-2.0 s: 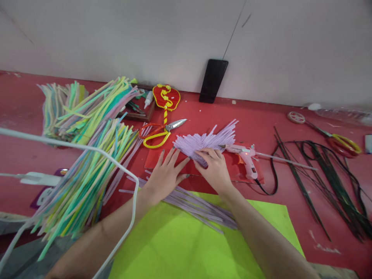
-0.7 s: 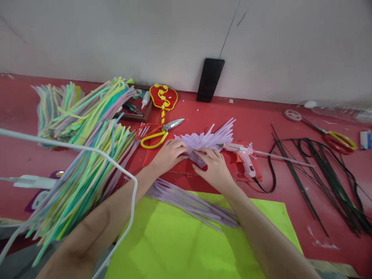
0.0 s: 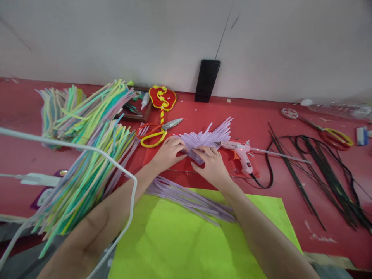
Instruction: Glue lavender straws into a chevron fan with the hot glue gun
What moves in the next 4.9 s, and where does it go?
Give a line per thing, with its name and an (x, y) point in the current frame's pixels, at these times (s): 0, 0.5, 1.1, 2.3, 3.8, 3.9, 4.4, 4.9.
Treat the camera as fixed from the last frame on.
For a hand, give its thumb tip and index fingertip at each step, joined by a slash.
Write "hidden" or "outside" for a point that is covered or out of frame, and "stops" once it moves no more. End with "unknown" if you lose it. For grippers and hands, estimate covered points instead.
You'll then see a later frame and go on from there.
left hand: (188, 155)/(188, 152) (186, 155)/(188, 151) (176, 148)/(177, 146) (173, 146)/(175, 146) (176, 146)/(180, 141) (182, 153)/(186, 142) (189, 163)/(190, 146) (188, 163)/(189, 146)

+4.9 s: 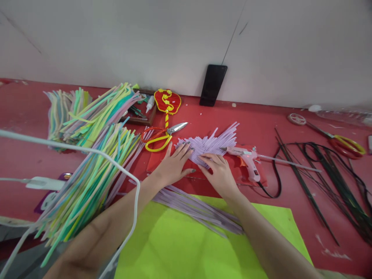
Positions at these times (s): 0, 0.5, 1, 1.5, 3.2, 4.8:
pink hot glue gun: (247, 157) (247, 157) (247, 157) (247, 157) (247, 155) (190, 149)
left hand: (193, 169)/(194, 151) (195, 169)/(198, 153) (182, 149)/(190, 139) (182, 154)/(192, 144) (176, 147)/(180, 132) unknown
right hand: (200, 165)/(197, 158) (201, 164)/(197, 158) (201, 165)/(198, 160) (197, 164)/(198, 162) (249, 158)/(250, 158) (195, 157)/(196, 148)

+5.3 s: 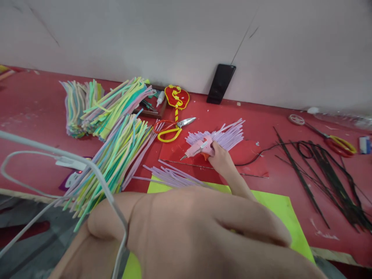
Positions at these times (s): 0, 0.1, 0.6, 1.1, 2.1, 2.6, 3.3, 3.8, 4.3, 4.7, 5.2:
pink hot glue gun: (201, 146) (201, 147) (203, 148) (202, 153) (200, 152) (217, 141) (245, 133) (240, 136) stops
right hand: (209, 154)/(207, 144) (210, 155)/(207, 145) (215, 157)/(209, 147) (215, 159)/(207, 149) (216, 159)/(207, 150) (224, 150)/(223, 143) (240, 141)/(245, 141) (240, 149)/(243, 144) (226, 148)/(236, 146) (224, 148)/(236, 148) (228, 147)/(240, 149)

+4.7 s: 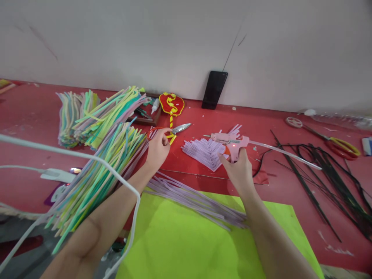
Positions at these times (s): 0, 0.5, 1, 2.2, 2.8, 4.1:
left hand: (167, 143)/(172, 133) (196, 168)/(193, 151) (199, 177)/(197, 160) (196, 174)/(192, 158) (196, 175)/(194, 158) (183, 151)/(182, 151)
right hand: (219, 154)/(231, 155) (223, 153)/(236, 155) (219, 154)/(230, 155) (215, 154)/(224, 153) stops

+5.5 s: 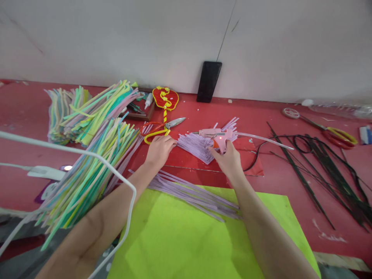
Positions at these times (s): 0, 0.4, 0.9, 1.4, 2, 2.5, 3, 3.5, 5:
pink hot glue gun: (217, 136) (218, 137) (216, 137) (201, 138) (201, 140) (200, 140) (200, 140) (201, 140) (211, 140)
right hand: (209, 147)/(218, 145) (210, 147)/(218, 145) (210, 149)/(218, 146) (197, 148)/(204, 144) (203, 151)/(207, 145) (202, 153)/(204, 147) (202, 153)/(204, 146) (203, 154)/(205, 147) (210, 153)/(216, 147)

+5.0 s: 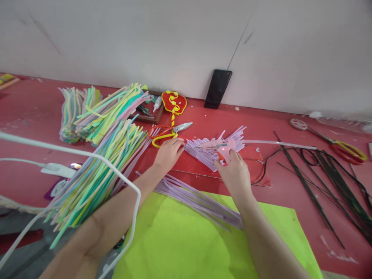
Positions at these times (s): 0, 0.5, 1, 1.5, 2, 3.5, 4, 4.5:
pink hot glue gun: (220, 147) (219, 147) (223, 146) (252, 147) (252, 151) stops
left hand: (183, 148)/(185, 146) (183, 148)/(186, 146) (183, 148)/(185, 146) (183, 147)/(185, 147) (183, 148)/(185, 147) (182, 153)/(184, 143) (185, 160)/(184, 147) (186, 160)/(183, 147)
right hand: (218, 160)/(223, 154) (218, 160)/(222, 157) (219, 156)/(225, 156) (244, 153)/(257, 152) (207, 156)/(206, 146) (190, 170)/(189, 151) stops

